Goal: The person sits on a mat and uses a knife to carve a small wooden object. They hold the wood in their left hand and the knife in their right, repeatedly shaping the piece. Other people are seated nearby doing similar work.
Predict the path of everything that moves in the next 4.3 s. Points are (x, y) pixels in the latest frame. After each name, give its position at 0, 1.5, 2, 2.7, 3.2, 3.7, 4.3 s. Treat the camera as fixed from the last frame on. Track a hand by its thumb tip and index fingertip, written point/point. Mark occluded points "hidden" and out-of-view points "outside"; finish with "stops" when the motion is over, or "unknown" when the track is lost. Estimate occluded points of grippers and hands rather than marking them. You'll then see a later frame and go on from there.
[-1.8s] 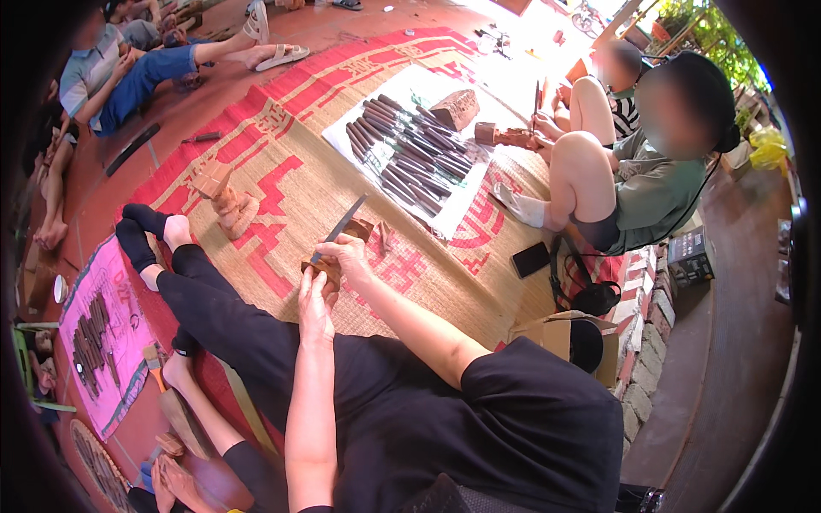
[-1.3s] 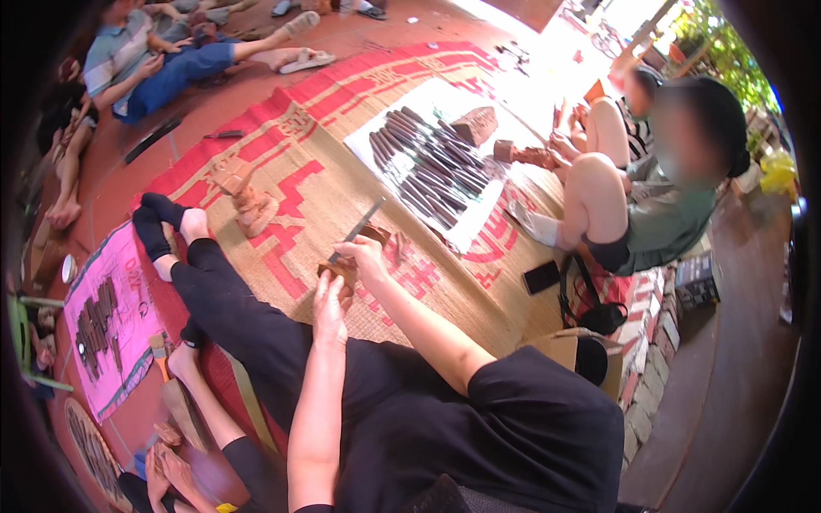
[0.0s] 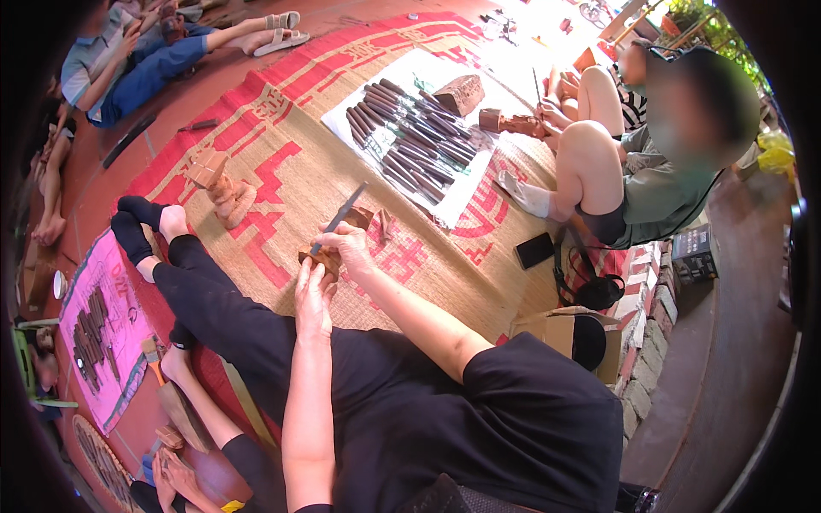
long flat carving knife: (339, 218) (367, 223) (363, 226) (357, 223) (356, 222) (354, 224) (354, 233)
left hand: (318, 264)/(312, 257) (323, 255)/(319, 243) (312, 248)/(316, 245) stops
right hand: (323, 237)/(325, 231) (345, 240)/(348, 235) (340, 243)/(340, 234) (337, 240)/(335, 230) (339, 244)/(335, 233) (335, 242)/(331, 229) (337, 250)/(333, 237)

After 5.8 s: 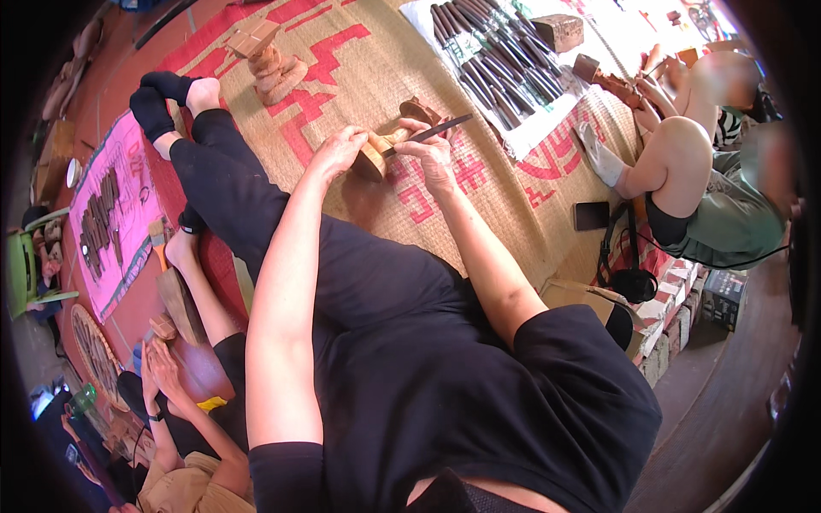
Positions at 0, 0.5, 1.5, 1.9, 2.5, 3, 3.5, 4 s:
long flat carving knife: (428, 133) (429, 135) (434, 129) (429, 132) (450, 132) (451, 139) (450, 135) (430, 116)
left hand: (367, 134)/(365, 131) (368, 134)/(367, 129) (370, 133)/(369, 129) (370, 133)/(369, 129) (382, 141)/(374, 131) (378, 127)/(370, 127) (389, 170)/(370, 136) (377, 159)/(353, 136)
right hand: (399, 148)/(401, 142) (399, 150)/(403, 128) (404, 141)/(405, 125) (399, 141)/(402, 125) (419, 137)/(421, 126) (423, 145)/(422, 138) (420, 141)/(419, 135) (401, 126)/(401, 119)

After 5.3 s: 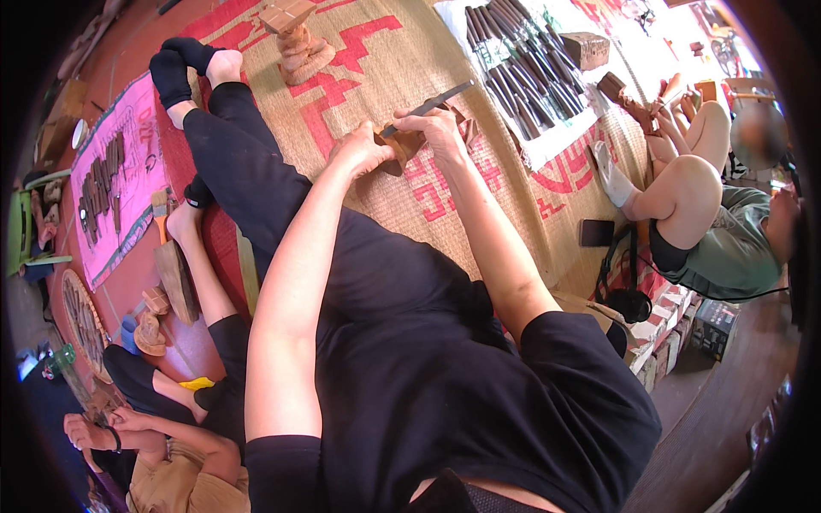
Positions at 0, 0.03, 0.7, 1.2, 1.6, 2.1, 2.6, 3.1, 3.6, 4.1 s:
long flat carving knife: (427, 106) (427, 106) (430, 102) (429, 107) (438, 110) (441, 114) (435, 117) (439, 119) (444, 124) (446, 124)
left hand: (395, 156)/(372, 135) (395, 156)/(372, 135) (395, 156)/(371, 132) (395, 156)/(372, 134) (395, 155)/(373, 135) (396, 155)/(371, 134) (395, 154)/(372, 135) (397, 156)/(374, 131) (386, 128)/(382, 126) (387, 129)/(384, 125)
right hand: (406, 121)/(403, 116) (405, 122)/(402, 116) (407, 119)/(404, 116) (406, 121)/(403, 119) (411, 122)/(409, 118) (413, 127)/(412, 119) (409, 129)/(407, 121) (413, 132)/(412, 121) stops

